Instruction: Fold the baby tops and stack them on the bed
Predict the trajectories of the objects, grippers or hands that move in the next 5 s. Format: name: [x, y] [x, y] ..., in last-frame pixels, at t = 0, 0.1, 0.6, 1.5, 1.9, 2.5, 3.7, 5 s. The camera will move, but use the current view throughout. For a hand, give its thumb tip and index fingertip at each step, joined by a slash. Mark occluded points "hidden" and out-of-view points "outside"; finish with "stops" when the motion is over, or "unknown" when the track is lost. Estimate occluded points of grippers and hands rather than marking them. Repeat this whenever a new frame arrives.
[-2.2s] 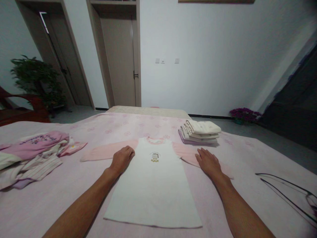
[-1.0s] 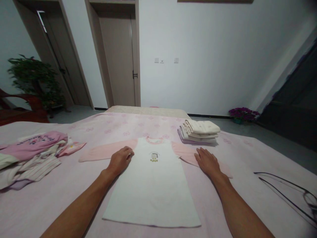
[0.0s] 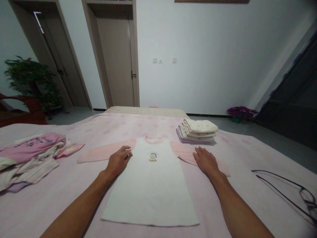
left hand: [128, 156]/[131, 157] [128, 156]/[130, 157] [127, 156]/[131, 156] [131, 154]/[131, 156] [130, 153]/[130, 155] [130, 154]/[131, 155] [130, 153]/[130, 155] [121, 152]/[121, 146]

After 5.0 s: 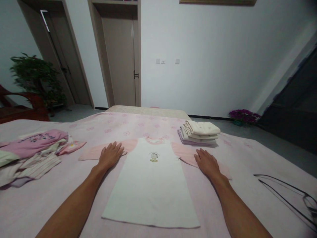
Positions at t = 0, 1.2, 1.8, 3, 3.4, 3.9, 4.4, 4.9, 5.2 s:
white baby top with pink sleeves: [153, 179] [153, 179] [153, 180] [155, 180] [161, 179] [160, 182] [160, 168] [161, 167] [160, 170]
left hand: [122, 151]/[122, 146] [93, 150]/[83, 150] [140, 151]/[137, 141] [121, 180]/[118, 182] [147, 186]/[147, 188] [146, 144]/[147, 150] [146, 140]/[142, 145] [147, 142]/[145, 144] [146, 142]/[143, 142]
right hand: [197, 156]/[198, 151] [200, 153]/[197, 148] [161, 155]/[158, 151] [178, 136]/[180, 138] [184, 134]/[185, 130] [152, 168]/[143, 164] [142, 190]/[133, 187] [141, 198]/[135, 194] [141, 205]/[137, 201]

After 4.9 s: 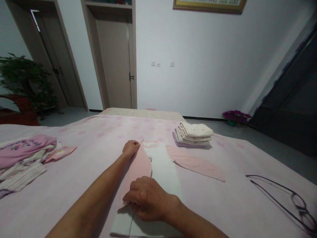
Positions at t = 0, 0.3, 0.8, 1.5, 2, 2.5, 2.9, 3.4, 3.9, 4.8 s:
white baby top with pink sleeves: [154, 172] [153, 175] [152, 176] [151, 176] [152, 173] [151, 177] [151, 178] [153, 172] [151, 194] [151, 194]
left hand: [141, 145]/[139, 147] [140, 145]/[137, 146] [138, 147]/[138, 143] [137, 147]/[137, 146] [137, 149]/[137, 148] [137, 146]/[137, 146] [138, 145]/[137, 147] [135, 145]/[135, 143] [146, 151]/[144, 143] [142, 198]/[144, 177]
right hand: [132, 207]/[125, 202] [132, 215]/[128, 210] [135, 215]/[121, 212] [128, 225]/[121, 209] [136, 216]/[132, 208] [131, 222]/[120, 212] [131, 221]/[117, 214] [132, 202]/[126, 198] [125, 222]/[115, 214] [143, 177]/[143, 163]

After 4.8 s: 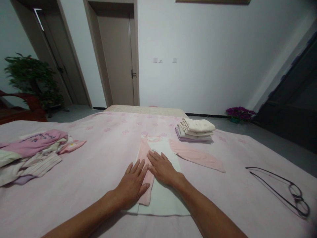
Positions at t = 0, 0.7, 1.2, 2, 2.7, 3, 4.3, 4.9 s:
white baby top with pink sleeves: [155, 180] [155, 180] [155, 179] [156, 177] [148, 176] [147, 176] [151, 169] [151, 168]
left hand: [148, 184]/[149, 167] [147, 189]/[149, 173] [137, 167]/[143, 170] [137, 162]/[140, 161] [125, 150]/[128, 150] [125, 149]/[128, 149] [161, 194]/[171, 186] [162, 200]/[166, 196]
right hand: [149, 166]/[148, 155] [201, 152]/[200, 146] unknown

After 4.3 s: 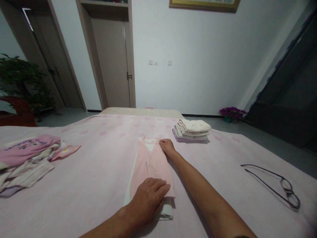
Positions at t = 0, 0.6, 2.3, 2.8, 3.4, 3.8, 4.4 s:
left hand: [161, 197]/[171, 188] [162, 203]/[166, 199] [135, 175]/[135, 159] [139, 170]/[138, 157] [152, 172]/[154, 158] [151, 177]/[153, 165] [141, 172]/[146, 170]

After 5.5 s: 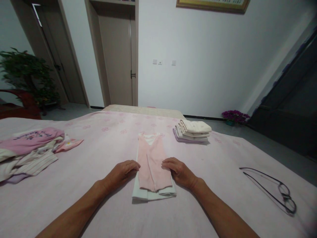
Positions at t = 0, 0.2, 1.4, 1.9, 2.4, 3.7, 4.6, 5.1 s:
white baby top with pink sleeves: [152, 167] [152, 166] [151, 156] [151, 156] [151, 157] [150, 158] [145, 149] [147, 148]
left hand: [136, 170]/[139, 173] [136, 169]/[139, 171] [137, 160]/[136, 165] [138, 158]/[136, 151] [131, 169]/[139, 157] [137, 166]/[139, 163] [134, 147]/[131, 142] [138, 146]/[136, 147]
right hand: [170, 169]/[162, 166] [170, 170]/[161, 164] [165, 157]/[162, 156] [167, 156]/[166, 148] [169, 158]/[164, 152] [166, 161]/[160, 158] [159, 145]/[160, 141] [157, 146]/[157, 143]

